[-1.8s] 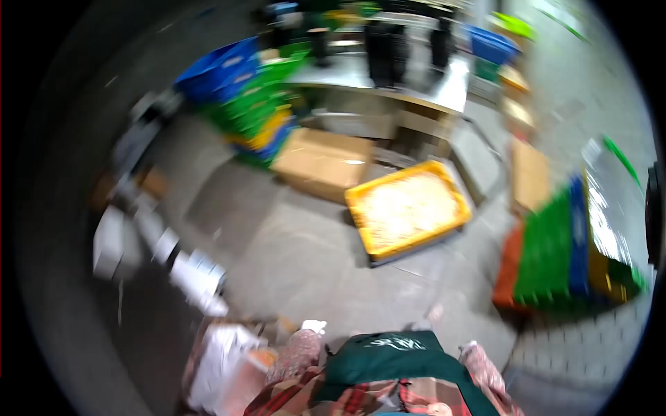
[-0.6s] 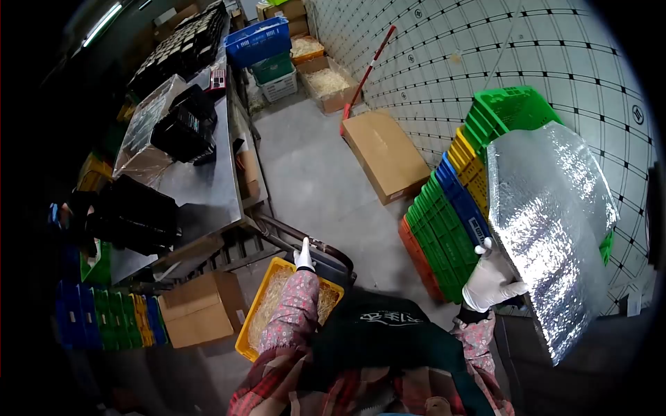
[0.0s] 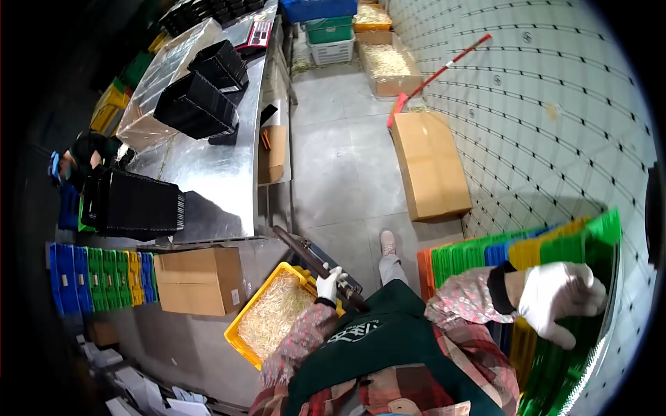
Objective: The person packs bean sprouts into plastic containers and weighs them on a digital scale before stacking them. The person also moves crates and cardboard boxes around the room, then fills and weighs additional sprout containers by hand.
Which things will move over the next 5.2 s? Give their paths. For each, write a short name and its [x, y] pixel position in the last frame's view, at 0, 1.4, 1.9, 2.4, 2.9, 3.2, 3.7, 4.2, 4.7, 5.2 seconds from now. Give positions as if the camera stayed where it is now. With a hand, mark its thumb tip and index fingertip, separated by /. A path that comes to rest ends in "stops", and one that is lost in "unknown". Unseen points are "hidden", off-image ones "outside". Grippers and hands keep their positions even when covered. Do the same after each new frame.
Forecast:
silver foil sheet: [604, 343] hidden hidden [611, 168] hidden hidden hidden hidden hidden [598, 135]
platform cart with metal handle: [317, 272] hidden hidden hidden [329, 119] [331, 106] hidden hidden hidden [322, 125]
yellow crate of bean sprouts: [277, 315] [268, 301] hidden hidden hidden hidden hidden hidden hidden [281, 162]
blue crate of bean sprouts: [317, 7] [317, 7] [317, 7] [317, 7] [317, 7] [317, 7] [317, 7] [317, 7] [317, 1] [301, 2]
left hand: [339, 270]/[326, 264] [310, 236]/[312, 247] [318, 223]/[316, 234] [295, 151]/[290, 159] [341, 80]/[341, 86] [331, 72]/[330, 77] [318, 67]/[317, 73] [301, 25]/[298, 28] outside outside
right hand: [569, 349]/[598, 308] [572, 137]/[567, 132] [601, 208]/[599, 205] [592, 189]/[589, 185] [483, 148]/[488, 150] [434, 119]/[436, 123] [398, 36]/[397, 38] [348, 17]/[349, 18] outside outside

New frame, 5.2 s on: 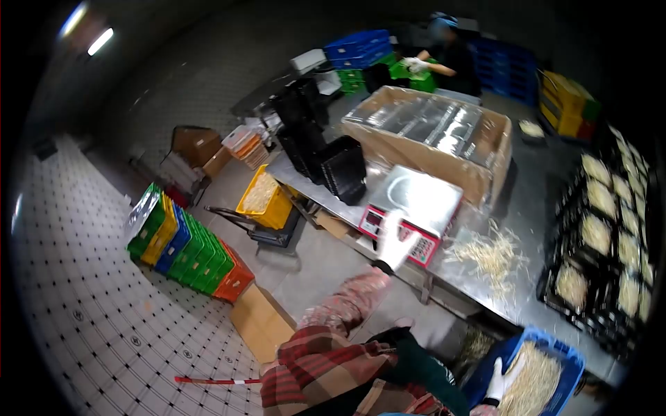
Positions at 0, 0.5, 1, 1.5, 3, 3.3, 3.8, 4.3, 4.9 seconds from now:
blue crate of bean sprouts: [526, 383] [524, 388] [507, 410] outside [506, 412] stops
black plastic tray: hidden [334, 154] [515, 254] [509, 261] stops
left hand: [417, 235]/[402, 212] [331, 163]/[331, 161] [483, 248]/[490, 244] [521, 363]/[537, 358] outside [491, 401]/[479, 411] outside [511, 410]/outside outside
right hand: [501, 362]/[523, 354] [501, 352]/[520, 350] [493, 350]/[513, 353] outside outside outside outside outside outside

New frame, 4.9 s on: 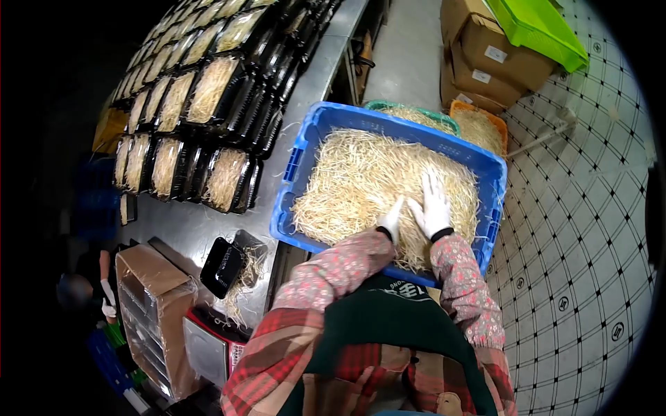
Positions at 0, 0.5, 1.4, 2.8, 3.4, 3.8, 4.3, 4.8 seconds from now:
left hand: [398, 198]/[400, 200] [375, 193]/[378, 190] [332, 206]/[330, 198] [316, 195]/[317, 197] [351, 197]/[356, 194] [326, 198]/[322, 185] [323, 185]/[329, 178] [329, 217]/[331, 215]
right hand: [415, 199]/[431, 174] [440, 198]/[460, 180] [373, 200]/[389, 180] [398, 182]/[406, 173] [365, 200]/[369, 189] [391, 201]/[400, 186] [386, 187]/[393, 180] [368, 170]/[383, 145]

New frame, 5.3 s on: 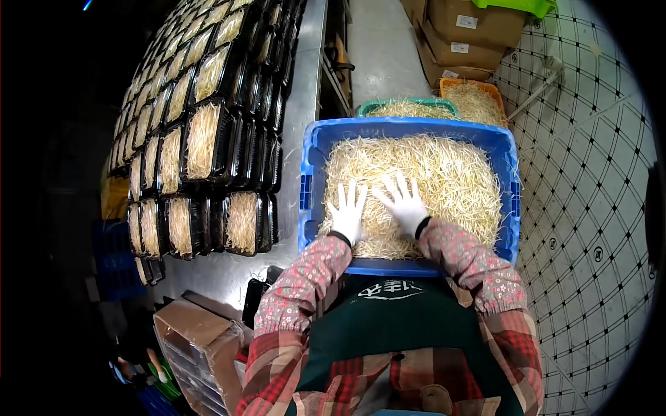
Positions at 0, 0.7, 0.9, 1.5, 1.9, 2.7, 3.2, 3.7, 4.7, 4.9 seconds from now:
black plastic tray: [256, 302] [256, 302] [256, 302] [256, 302] [256, 302] [256, 302] [248, 316] [255, 319] outside outside
handful of bean sprouts: hidden [404, 164] [367, 195] [386, 202] [371, 207] [347, 212] [352, 227] [370, 219] [255, 400] [244, 415]
left hand: [367, 233]/[362, 184] [353, 241]/[359, 222] [366, 250]/[376, 212] [366, 216]/[363, 189] [361, 235]/[353, 195] [263, 275]/[256, 264] [255, 328]/[249, 334] [263, 324]/[261, 327] [239, 396]/[222, 399] [250, 405]/[241, 403]
right hand: [399, 232]/[375, 190] [399, 176]/[404, 146] [389, 215]/[371, 169] [416, 198]/[411, 188] [382, 200]/[379, 169] [365, 227]/[360, 178] [362, 255]/[350, 203] [375, 229]/[359, 188] [245, 379]/[231, 374] [250, 406]/[236, 405]

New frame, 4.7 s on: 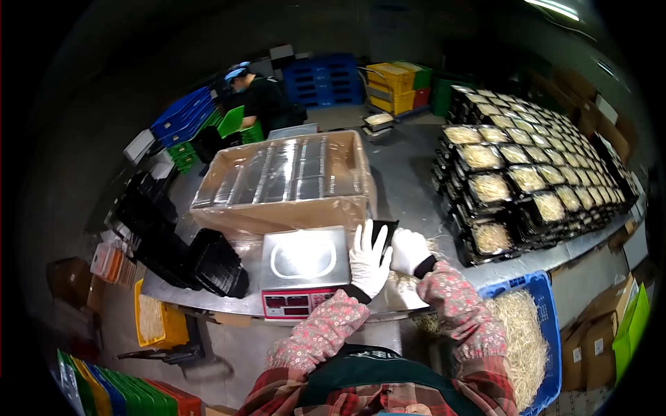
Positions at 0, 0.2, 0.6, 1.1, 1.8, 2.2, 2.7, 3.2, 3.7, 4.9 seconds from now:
black plastic tray: [383, 241] [333, 246] [320, 254] [321, 250] [320, 251] [322, 251] [323, 249] [324, 255] [321, 241] [322, 248]
handful of bean sprouts: [366, 264] [328, 245] [321, 251] [325, 250] [320, 251] [328, 251] [329, 249] [327, 255] [324, 243] [322, 247]
left hand: [385, 248]/[381, 226] [326, 250]/[320, 237] [318, 254]/[312, 235] [318, 252]/[317, 237] [258, 255]/[249, 241] [328, 262]/[320, 238] [332, 269]/[317, 236] [333, 260]/[329, 243] [317, 256]/[306, 231] [273, 242]/[270, 233]
right hand: [393, 254]/[396, 237] [337, 253]/[334, 234] [312, 264]/[308, 245] [345, 249]/[348, 243] [401, 257]/[401, 240] [352, 258]/[344, 235] [380, 223]/[380, 221] [318, 254]/[332, 234] [337, 167]/[336, 158] [333, 181]/[334, 178]

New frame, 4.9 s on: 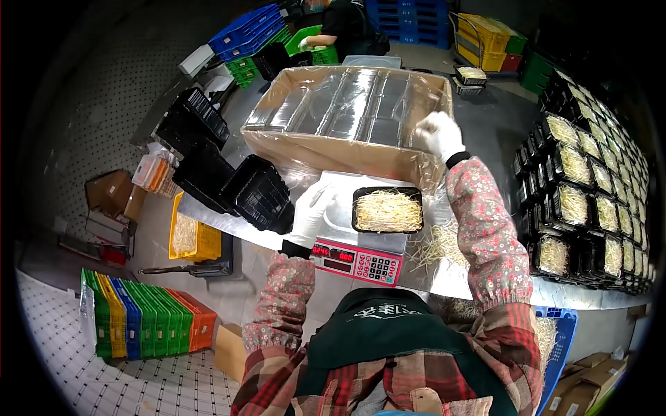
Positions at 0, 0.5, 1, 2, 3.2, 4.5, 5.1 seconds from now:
black plastic tray: [387, 210] [387, 210] [387, 210] [387, 212] [378, 203] [561, 256] [564, 252]
handful of bean sprouts: [387, 210] [387, 210] [387, 210] [387, 213] [378, 204] [561, 255] [564, 252]
clear plastic lid: [425, 120] [387, 141] [391, 205] [387, 210] [378, 202] [562, 254] [566, 252]
black plastic tray: hidden hidden hidden hidden [256, 188] [272, 197] [494, 241]
left hand: [331, 194]/[330, 180] [354, 184]/[355, 166] [367, 216]/[370, 212] [356, 199]/[359, 193] [349, 224]/[356, 224] [240, 176]/[228, 181] [470, 247]/[478, 245]
right hand: [418, 135]/[420, 132] [395, 156]/[397, 153] [429, 203]/[427, 189] [405, 188]/[410, 196] [412, 209]/[421, 213] [556, 265]/[558, 268] [480, 338]/[482, 332]

